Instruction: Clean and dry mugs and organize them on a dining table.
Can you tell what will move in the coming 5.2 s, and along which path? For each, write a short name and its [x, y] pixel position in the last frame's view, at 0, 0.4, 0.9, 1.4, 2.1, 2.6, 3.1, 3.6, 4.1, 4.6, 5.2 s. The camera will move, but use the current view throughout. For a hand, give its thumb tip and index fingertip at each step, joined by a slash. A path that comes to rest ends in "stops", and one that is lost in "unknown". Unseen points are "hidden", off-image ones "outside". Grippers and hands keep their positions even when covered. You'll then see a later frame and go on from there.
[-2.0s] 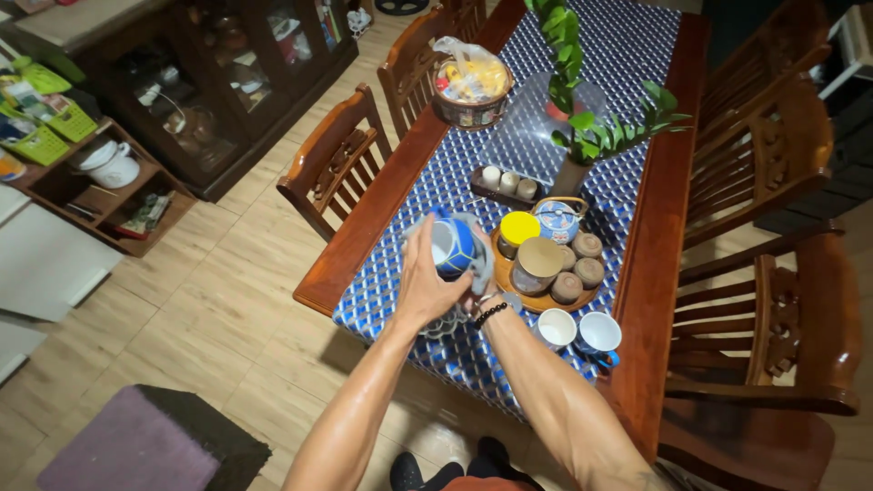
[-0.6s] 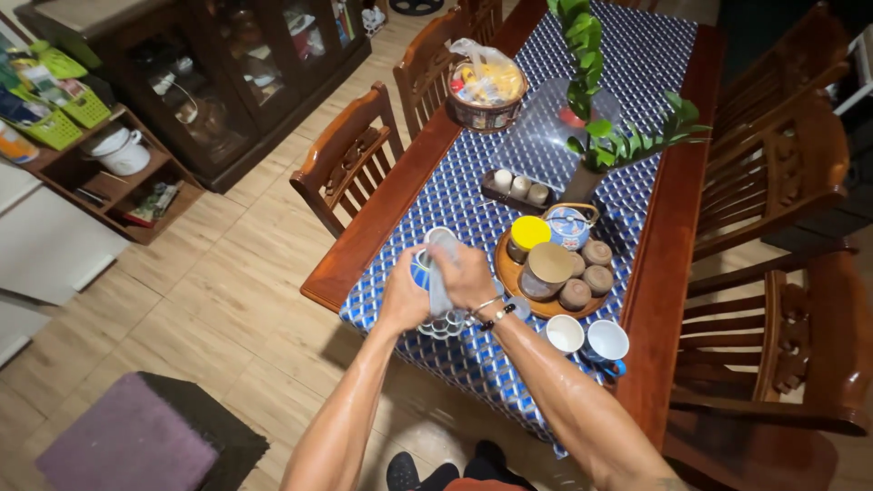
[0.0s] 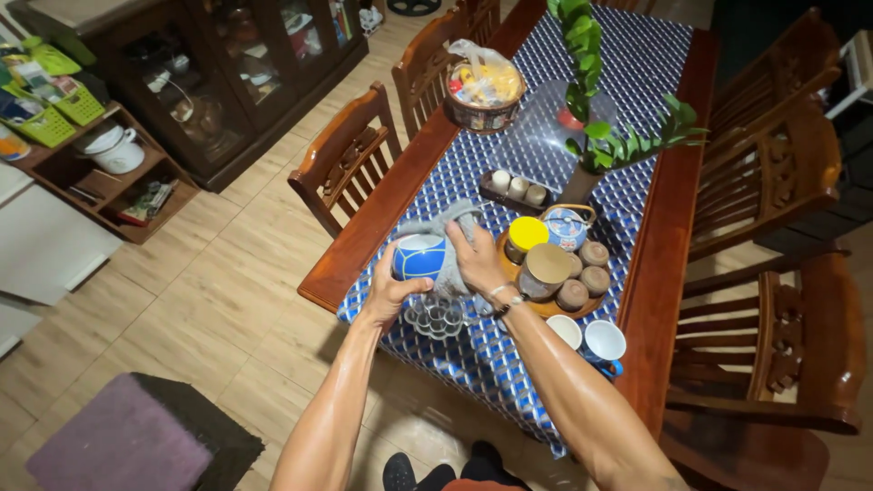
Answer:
blue patterned mug: [419, 259] [421, 245] [427, 262] [440, 278] [451, 241] [504, 240] [505, 254] [446, 264] [427, 255] [412, 243] [405, 249]
grey cloth: [454, 248] [461, 240] [452, 260] [449, 272] [467, 259] [512, 240] [517, 249] [473, 256] [455, 266] [456, 252] [444, 258]
left hand: [433, 283]/[420, 244] [445, 262]/[403, 224] [433, 271]/[430, 249] [422, 254]/[450, 249] [439, 233]/[428, 231] [504, 238]/[476, 230] [481, 247]/[487, 237] [443, 242]/[452, 243] [413, 231]/[413, 246] [446, 253]/[396, 233] [405, 234]/[403, 240]
right hand: [450, 227]/[443, 234] [463, 236]/[455, 236] [458, 227]/[442, 242] [441, 260]/[431, 236] [476, 237]/[452, 236] [522, 213]/[497, 218] [510, 208]/[485, 226] [478, 223]/[466, 230] [468, 231]/[458, 232] [452, 252]/[453, 241] [455, 236]/[454, 249]

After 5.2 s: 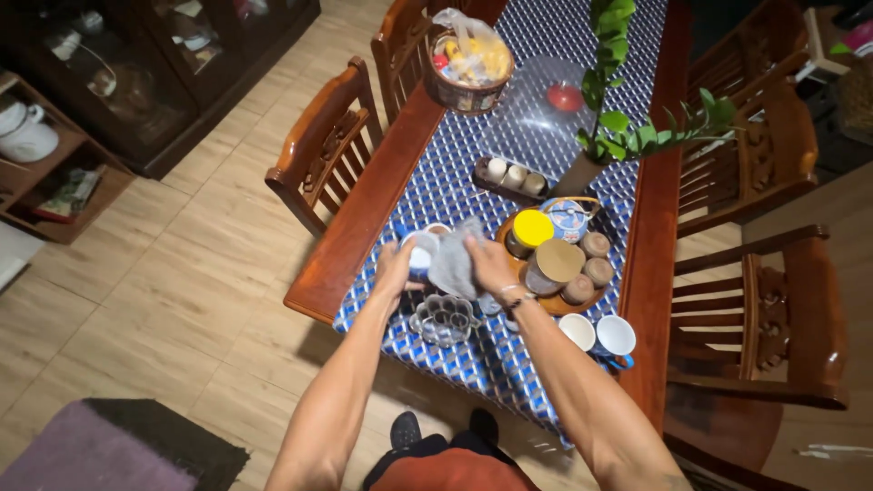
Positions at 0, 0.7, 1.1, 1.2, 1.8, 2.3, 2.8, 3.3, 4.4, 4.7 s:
blue patterned mug: [420, 256] [409, 278] [403, 268] stops
grey cloth: [456, 261] [480, 281] [478, 273] [463, 265] [442, 261] [451, 241] [473, 214] [489, 239] [515, 223] [510, 228]
round pale pink mug: [436, 233] [436, 233] [436, 233] [436, 233] [436, 233] [432, 206] [451, 203] [474, 234] [490, 243] [526, 261]
left hand: [415, 238]/[409, 241] [400, 264]/[390, 264] [404, 261]/[379, 246] [416, 258]/[406, 239] [423, 263]/[420, 249] [434, 210]/[413, 202] [442, 192]/[443, 194] [469, 197]/[459, 212] [465, 218]/[472, 234] [500, 227]/[499, 226]
right hand: [469, 238]/[465, 250] [494, 257]/[483, 272] [486, 249]/[483, 253] [465, 249]/[469, 252] [441, 262]/[450, 257] [445, 230]/[447, 218] [470, 208]/[462, 195] [486, 209]/[472, 207] [530, 207]/[511, 180] [523, 236]/[511, 228]

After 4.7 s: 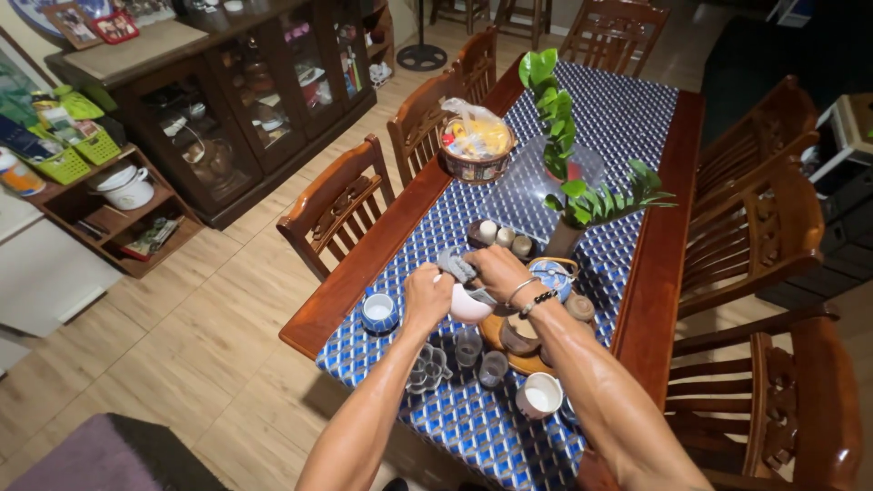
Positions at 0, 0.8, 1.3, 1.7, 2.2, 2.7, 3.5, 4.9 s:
grey cloth: [461, 271] [433, 274] [459, 307] [475, 298] [457, 275] [471, 282] [454, 285] [452, 291]
round pale pink mug: [468, 300] [456, 272] [449, 256] [463, 281] [434, 265] [447, 254] hidden [435, 272]
left hand: [450, 270]/[453, 269] [435, 261]/[432, 262] [413, 239]/[421, 257] [441, 254]/[438, 268] [434, 258]/[411, 242] [454, 251]/[454, 246] [434, 248]/[445, 245] [419, 250]/[439, 258]
right hand: [472, 279]/[462, 271] [435, 260]/[437, 236] [480, 253]/[462, 255] [483, 244]/[460, 249] [452, 256]/[448, 257] [468, 236]/[454, 246] [475, 245]/[473, 272] [459, 258]/[451, 253]

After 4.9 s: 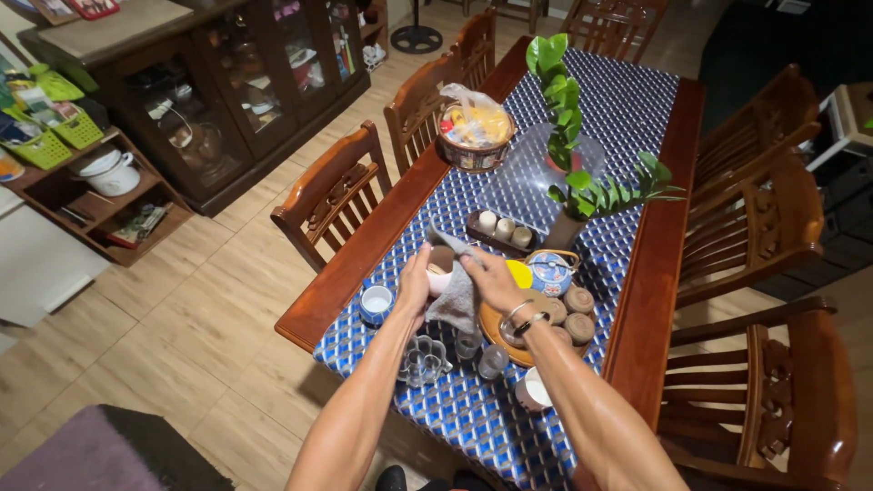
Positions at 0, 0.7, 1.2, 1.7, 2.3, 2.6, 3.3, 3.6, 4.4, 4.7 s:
grey cloth: [457, 289] [464, 274] [495, 297] [459, 292] [462, 290] [488, 295] [472, 289] [448, 264] [441, 288] [441, 283]
round pale pink mug: [439, 270] [439, 247] [463, 265] [439, 255] [438, 254] [470, 272] [448, 268] [433, 261] [417, 282] [414, 281]
left hand: [424, 247]/[443, 255] [423, 233]/[438, 234] [454, 251]/[437, 259] [469, 266]/[411, 221] [467, 265]/[409, 231] [489, 298]/[453, 231] [478, 290]/[448, 246] [453, 281]/[430, 241] [419, 305]/[421, 267] [413, 309]/[418, 264]
right hand: [464, 256]/[456, 250] [485, 241]/[457, 239] [475, 232]/[463, 242] [454, 236]/[447, 228] [475, 239]/[451, 238] [482, 237]/[460, 243] [463, 239]/[453, 251] [449, 239]/[445, 243] [442, 264]/[442, 265] [447, 262]/[446, 266]

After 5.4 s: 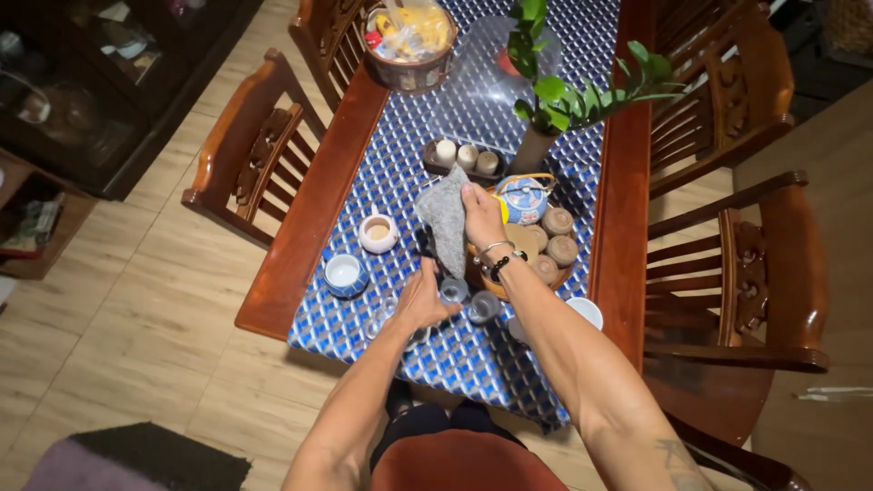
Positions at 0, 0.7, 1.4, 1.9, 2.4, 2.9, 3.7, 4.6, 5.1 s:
grey cloth: [445, 215] [464, 215] [449, 328] [439, 351] [462, 290] [482, 271] [484, 230] [472, 272] [458, 274]
small clear glass: [453, 293] [438, 252] [448, 277] [450, 279] [453, 281] [456, 284] hidden [443, 266] [437, 275]
left hand: [463, 310]/[436, 264] [463, 271]/[441, 236] [448, 306]/[435, 270] [430, 347]/[431, 316] [480, 317]/[453, 288] [463, 275]/[456, 242] [513, 248]/[502, 230] [470, 279]/[443, 258] [453, 298]/[434, 264]
right hand: [466, 188]/[454, 190] [499, 197]/[488, 195] [443, 310]/[434, 286] [445, 368]/[464, 345] [461, 274]/[454, 267] [511, 253]/[479, 238] [502, 191]/[468, 210] [466, 264]/[475, 278] [458, 252]/[447, 263]

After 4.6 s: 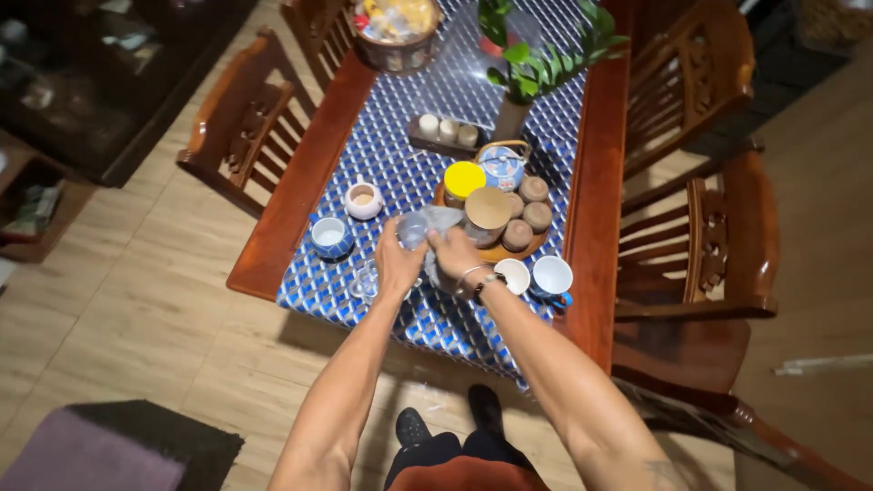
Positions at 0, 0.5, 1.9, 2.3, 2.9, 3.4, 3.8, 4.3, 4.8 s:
grey cloth: [441, 237] [427, 239] [445, 199] [436, 207] [470, 133] [439, 159] [436, 161] [444, 158] [437, 197]
small clear glass: [412, 230] [405, 238] [420, 196] [418, 188] [415, 180] [428, 191] [421, 170] [412, 141] [400, 206]
left hand: [433, 237]/[410, 218] [419, 255]/[402, 225] [445, 196]/[415, 177] [439, 216]/[434, 193] [437, 193]/[404, 179] [452, 199]/[418, 181] [447, 190]/[428, 168] [421, 133]/[408, 131] [421, 214]/[392, 195]
right hand: [434, 229]/[444, 244] [426, 217]/[418, 229] [445, 165]/[433, 182] [432, 235]/[421, 220] [462, 135]/[452, 132] [444, 186]/[429, 175] [425, 194]/[427, 189] [441, 129]/[409, 147] [425, 192]/[428, 209]

